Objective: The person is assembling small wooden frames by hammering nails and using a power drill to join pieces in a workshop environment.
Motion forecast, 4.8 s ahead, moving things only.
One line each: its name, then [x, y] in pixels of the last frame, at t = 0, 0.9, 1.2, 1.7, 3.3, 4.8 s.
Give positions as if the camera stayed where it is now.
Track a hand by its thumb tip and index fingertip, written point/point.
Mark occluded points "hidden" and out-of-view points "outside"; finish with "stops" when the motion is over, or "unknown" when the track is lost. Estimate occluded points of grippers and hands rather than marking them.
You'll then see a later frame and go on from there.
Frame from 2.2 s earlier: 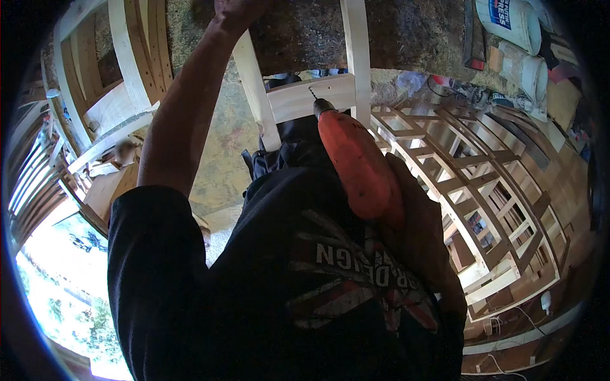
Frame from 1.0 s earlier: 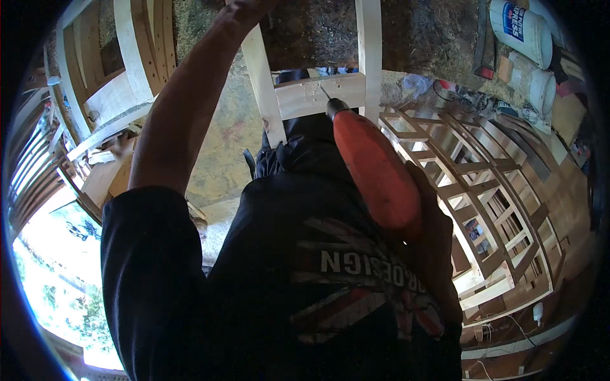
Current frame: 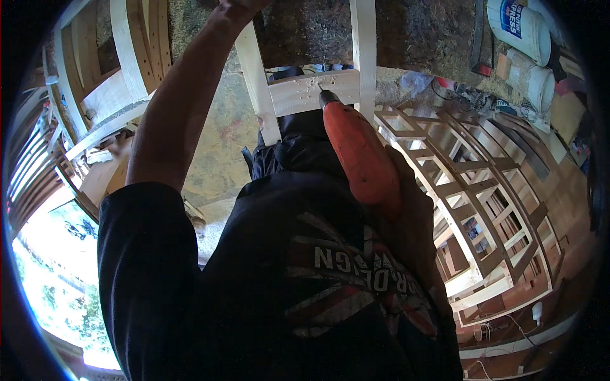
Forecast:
orange-red corded power drill: [360, 152] [478, 86] [450, 18] outside [441, 19] [441, 19]
small wooden frame: [305, 40] [305, 36] [280, 189] [222, 262] [154, 278] hidden
small wooden frame: [101, 48] [101, 48] [101, 48] [101, 48] [101, 48] outside
red and black power sander: hidden hidden hidden [231, 180] [172, 167] [364, 101]
left hand: outside outside [278, 128]/[253, 106] [232, 258]/[225, 258] [197, 226]/[199, 225] outside
right hand: [359, 190]/[389, 144] [468, 112]/[491, 91] [430, 16]/[460, 4] outside [186, 153]/[168, 136] [349, 92]/[365, 72]

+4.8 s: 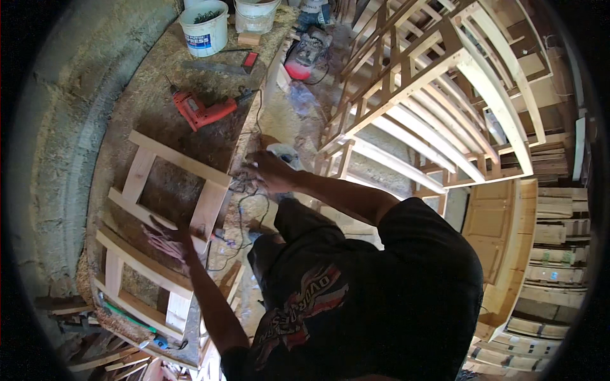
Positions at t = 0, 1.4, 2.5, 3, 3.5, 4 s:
orange-red corded power drill: [197, 110] [247, 192] [219, 269] [225, 260] [220, 261] [233, 259]
small wooden frame: [172, 190] [178, 191] [186, 204] stops
left hand: [172, 219]/[151, 218] [171, 212]/[151, 211] [176, 207]/[148, 208] [177, 208]/[148, 209] [178, 206]/[149, 207] [184, 209]/[157, 215]
right hand: [256, 181]/[240, 166] [276, 210]/[271, 192] [258, 271]/[229, 242] [254, 260]/[232, 232] [252, 263]/[232, 235] [271, 267]/[254, 232]

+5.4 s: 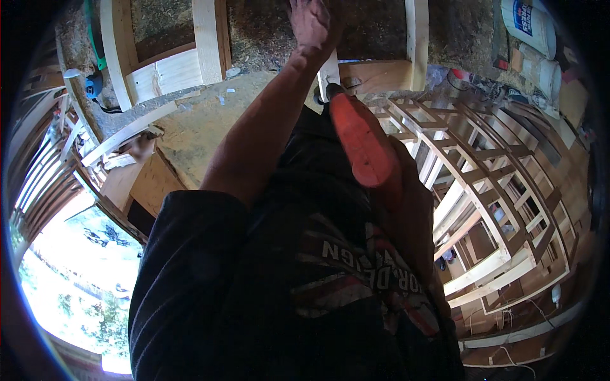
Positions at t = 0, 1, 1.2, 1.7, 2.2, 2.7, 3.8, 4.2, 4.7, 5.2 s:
orange-red corded power drill: [362, 141] [454, 174] [460, 169] [466, 161] [462, 153] [467, 138] [467, 134] [460, 149] [480, 190] [483, 80]
small wooden frame: [370, 29] [355, 18] [346, 14] [361, 15] [360, 16] [366, 13] [364, 9] [354, 12] outside [343, 11]
left hand: [339, 4]/outside [377, 9]/outside [413, 21]/outside [400, 17]/outside [400, 22]/outside [401, 18]/outside [413, 25]/outside [405, 23]/outside [335, 24]/[356, 12] [282, 20]/outside
right hand: [369, 173]/[395, 132] [434, 206]/[459, 180] [437, 204]/[460, 175] [434, 197]/[459, 164] [438, 193]/[459, 159] [440, 183]/[461, 148] [445, 173]/[461, 141] [450, 197]/[465, 175] [456, 208]/[464, 200] [448, 95]/[483, 81]

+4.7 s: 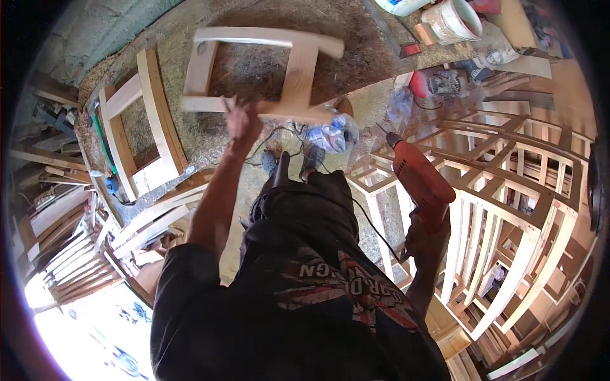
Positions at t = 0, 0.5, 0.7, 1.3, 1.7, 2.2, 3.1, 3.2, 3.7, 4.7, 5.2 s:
orange-red corded power drill: [421, 179] [365, 78] [338, 42] [338, 47] stops
small wooden frame: [255, 74] [247, 99] [241, 104] [239, 109] [246, 109] [245, 107] [245, 107] [245, 107] [245, 107] [246, 107] [251, 111]
small wooden block: [425, 34] [425, 34] [425, 34] [418, 30] [414, 24] [243, 136] [244, 140] [246, 140] [246, 140] [414, 35] [415, 32]
left hand: [251, 112]/[261, 94] [217, 124]/[212, 101] [211, 127]/[192, 113] [212, 133]/[192, 121] [221, 136]/[198, 126] [234, 127]/[236, 117] [248, 145]/[247, 132] [247, 145]/[246, 133] [247, 147]/[243, 130] [262, 173]/[249, 139] [273, 174]/[261, 145]
right hand: [415, 214]/[425, 201] [362, 115]/[377, 78] [337, 79]/[342, 43] [414, 34]/[422, 29] [410, 34]/[423, 27] [260, 138]/[248, 122] [259, 127]/[262, 114] [274, 114]/[274, 108] [270, 123]/[271, 127] [408, 35]/[420, 39] [396, 27]/[400, 17]

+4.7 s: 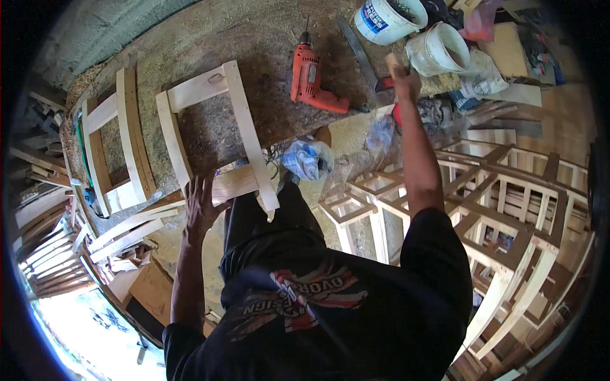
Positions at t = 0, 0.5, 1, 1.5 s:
orange-red corded power drill: [308, 78] [308, 78] [309, 73] [286, 226]
small wooden frame: [214, 135] [220, 140] [227, 138] [237, 151]
left hand: [226, 204]/[214, 170] [237, 205]/[225, 177] [204, 105]/[190, 84] [214, 118]/[199, 89]
right hand: [389, 65]/[402, 70] [377, 57]/[383, 46] [320, 97]/[325, 59] [310, 264]/[324, 224]

